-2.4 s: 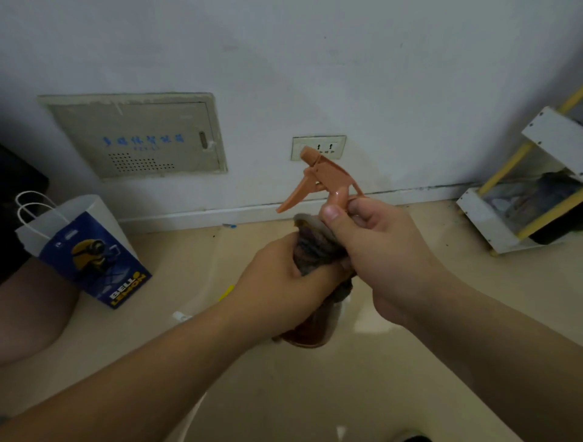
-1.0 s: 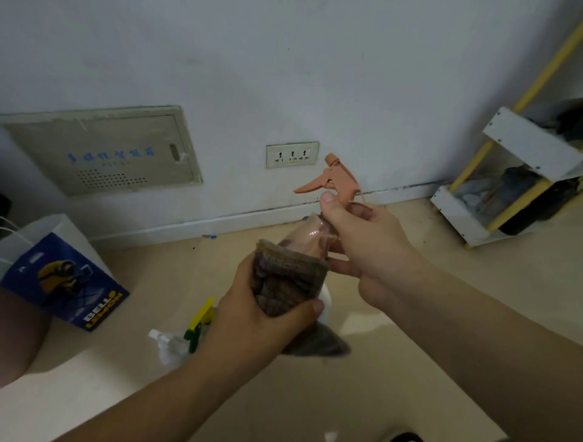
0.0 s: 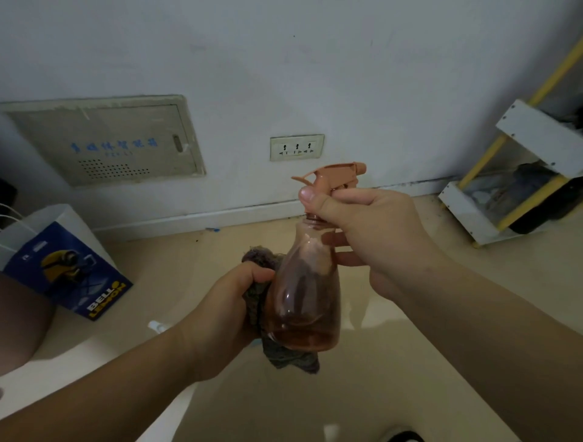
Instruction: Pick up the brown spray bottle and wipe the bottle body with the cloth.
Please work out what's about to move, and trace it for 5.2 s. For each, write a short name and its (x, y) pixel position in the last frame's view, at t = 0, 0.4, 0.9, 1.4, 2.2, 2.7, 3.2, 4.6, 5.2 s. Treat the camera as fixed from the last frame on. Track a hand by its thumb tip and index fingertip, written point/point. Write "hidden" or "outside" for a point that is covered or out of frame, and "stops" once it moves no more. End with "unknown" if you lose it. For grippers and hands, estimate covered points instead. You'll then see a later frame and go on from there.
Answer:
brown translucent spray bottle: (308, 269) (306, 270) (303, 270) (315, 264) (304, 287) (294, 310) (297, 309) (299, 331) (306, 334)
dark striped cloth: (262, 305) (262, 282) (261, 283) (296, 246) (291, 278) (283, 288) (284, 282) (259, 226) (240, 214)
left hand: (275, 281)/(300, 290) (310, 297)/(310, 277) (302, 295)/(317, 283) (331, 289)/(331, 228) (311, 254)/(295, 238) (296, 260)/(310, 268) (291, 254)/(306, 281) (275, 222)/(257, 243) (231, 173)/(244, 201)
right hand: (300, 191)/(309, 202) (313, 193)/(300, 218) (298, 193)/(288, 218) (302, 202)/(293, 224) (284, 208)/(275, 227) (272, 226)/(267, 248) (276, 227)/(273, 249) (248, 297)/(251, 301) (249, 304)/(252, 310)

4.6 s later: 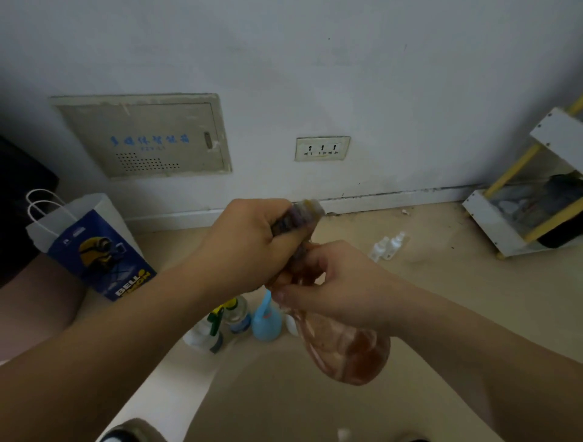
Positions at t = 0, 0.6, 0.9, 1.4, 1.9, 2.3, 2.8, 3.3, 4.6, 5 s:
brown translucent spray bottle: (330, 328) (336, 331) (343, 319) (343, 321) (343, 320) (342, 336) (341, 314) (346, 322) (317, 279) (314, 268)
dark striped cloth: (295, 223) (278, 211) (235, 232) (271, 271) (270, 193) (319, 256) (237, 210) (315, 241) (294, 256) (298, 247)
left hand: (311, 220)/(293, 240) (271, 171)/(282, 198) (225, 175)/(233, 197) (284, 211)/(298, 226) (282, 197)/(279, 199) (300, 261)/(340, 235) (241, 204)/(247, 201) (291, 253)/(319, 225) (329, 259)/(320, 271) (334, 270)/(324, 256)
right hand: (281, 292)/(283, 295) (281, 298)/(283, 305) (293, 280)/(295, 284) (296, 264)/(312, 283) (294, 263)/(310, 276) (305, 287)/(304, 275) (296, 265)/(299, 273) (310, 276)/(301, 263) (308, 223)/(302, 240) (313, 221)/(316, 235)

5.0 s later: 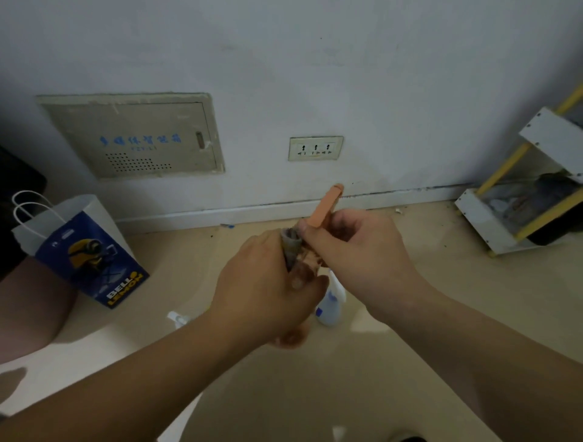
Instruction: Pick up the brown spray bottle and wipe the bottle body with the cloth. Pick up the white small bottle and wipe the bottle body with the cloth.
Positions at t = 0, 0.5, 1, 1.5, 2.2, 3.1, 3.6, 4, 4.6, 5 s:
brown translucent spray bottle: (306, 269) (331, 268) (361, 262) (441, 273) (406, 263) (363, 287) stops
dark striped cloth: (291, 248) (291, 277) (318, 343) (400, 333) (364, 293) (348, 286) (343, 276) (343, 276) (346, 260) (304, 254)
small white bottle: (376, 246) (376, 246) (376, 246) (376, 246) (376, 246) (376, 246) (376, 246) (372, 245) (387, 197) (364, 235)
left hand: (326, 271)/(316, 257) (322, 254)/(327, 257) (327, 260)/(335, 278) (388, 265)/(395, 287) (350, 251)/(364, 269) (345, 248)/(349, 264) (342, 238)/(342, 252) (342, 240)/(344, 253) (352, 215)/(354, 228) (315, 233)/(324, 234)
right hand: (305, 222)/(309, 236) (349, 203)/(337, 207) (402, 213)/(398, 220) (512, 242)/(505, 242) (432, 226)/(434, 228) (387, 254)/(387, 262) (366, 250)/(374, 250) (368, 251)/(373, 249) (385, 195)/(390, 192) (360, 220)/(355, 222)

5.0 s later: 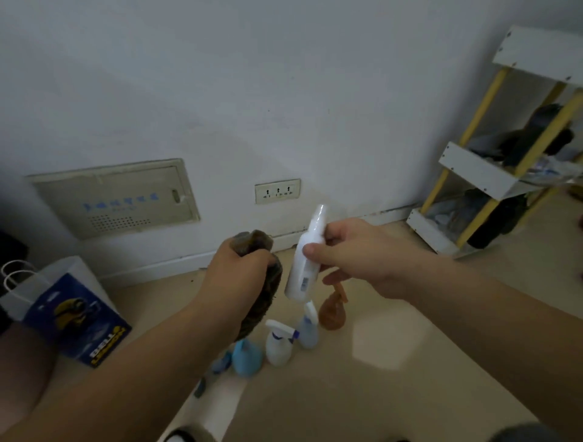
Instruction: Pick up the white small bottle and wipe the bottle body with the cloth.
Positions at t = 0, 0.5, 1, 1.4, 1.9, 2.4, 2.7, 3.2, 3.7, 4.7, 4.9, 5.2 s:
dark striped cloth: (264, 278) (279, 315) (294, 294) (312, 259) (307, 253) (299, 245) (287, 262) (290, 272) (288, 245) (296, 257) (285, 248) (287, 262)
small white bottle: (306, 258) (311, 292) (322, 285) (318, 299) (318, 298) (309, 270) (301, 282) (303, 287) (294, 273) (296, 259) (291, 258) (293, 262)
left hand: (271, 261)/(276, 261) (282, 273)/(292, 271) (290, 257)/(295, 255) (297, 222)/(318, 254) (318, 233)/(324, 258) (295, 218)/(317, 240) (281, 231)/(297, 252) (283, 239)/(298, 263) (277, 215)/(296, 239) (290, 232)/(309, 244) (292, 232)/(307, 243) (298, 241)/(306, 251)
right hand: (304, 248)/(303, 249) (298, 278)/(305, 280) (308, 275)/(320, 272) (307, 280)/(310, 266) (318, 287)/(305, 276) (306, 287)/(305, 284) (294, 294)/(300, 295) (296, 309)/(310, 295) (303, 274)/(292, 285) (305, 271)/(297, 281) (300, 270)/(298, 276) (308, 277)/(293, 265)

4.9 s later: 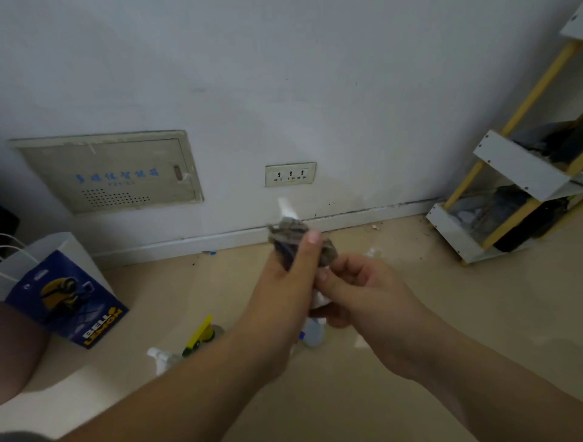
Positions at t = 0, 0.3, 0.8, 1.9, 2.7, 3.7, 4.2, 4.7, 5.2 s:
dark striped cloth: (299, 248) (300, 264) (313, 254) (310, 289) (327, 300) (343, 330) (378, 319) (374, 324) (339, 323)
small white bottle: (305, 260) (306, 264) (317, 252) (349, 271) (347, 269) (346, 276) (373, 278) (420, 277) (395, 288)
left hand: (310, 230)/(325, 243) (315, 240)/(323, 252) (331, 260)/(325, 253) (307, 259)/(316, 276) (314, 246)/(339, 264) (332, 260)/(351, 271) (383, 257)/(387, 258) (363, 268)/(375, 294) (358, 292)/(344, 304)
right hand: (316, 276)/(313, 282) (324, 284)/(307, 269) (338, 254)/(303, 263) (359, 228)/(379, 252) (371, 231)/(350, 241) (365, 233)/(346, 237) (388, 235)/(366, 244) (447, 232)/(449, 247) (397, 270)/(404, 279)

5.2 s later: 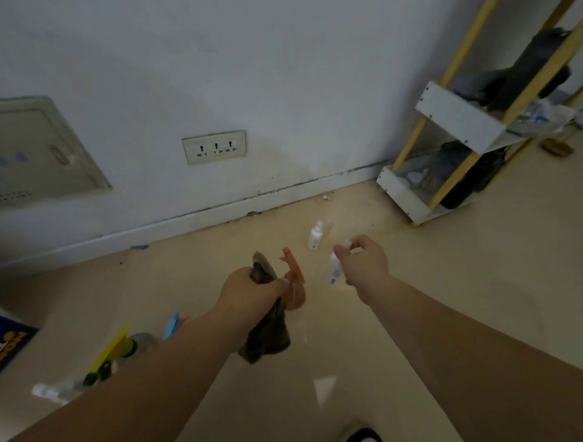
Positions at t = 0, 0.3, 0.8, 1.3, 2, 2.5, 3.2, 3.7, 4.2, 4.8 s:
dark striped cloth: (268, 317) (281, 290) (281, 269) (276, 267) (232, 242) (197, 291) (207, 272) (216, 279) (213, 260) (230, 267)
small white bottle: (337, 264) (316, 276) (310, 273) (310, 273) (310, 273) hidden hidden hidden hidden hidden
small white bottle: (315, 236) (315, 236) (315, 236) (313, 233) (274, 211) (225, 332) (231, 289) (210, 333) (215, 304) hidden
left hand: (288, 278)/(273, 293) (291, 258)/(286, 267) (288, 236)/(282, 247) (285, 235)/(281, 242) (233, 201)/(244, 216) (166, 264)/(223, 252) (199, 249)/(244, 238) (197, 227)/(218, 238) (183, 217)/(199, 223) (206, 228)/(215, 226)
right hand: (336, 245)/(344, 253) (320, 266)/(323, 268) (312, 231)/(329, 224) (309, 238)/(316, 235) (270, 206)/(275, 207) (216, 304)/(231, 301) (217, 293)/(252, 279) (196, 313)/(213, 298) (186, 306)/(199, 287) (225, 301)/(224, 295)

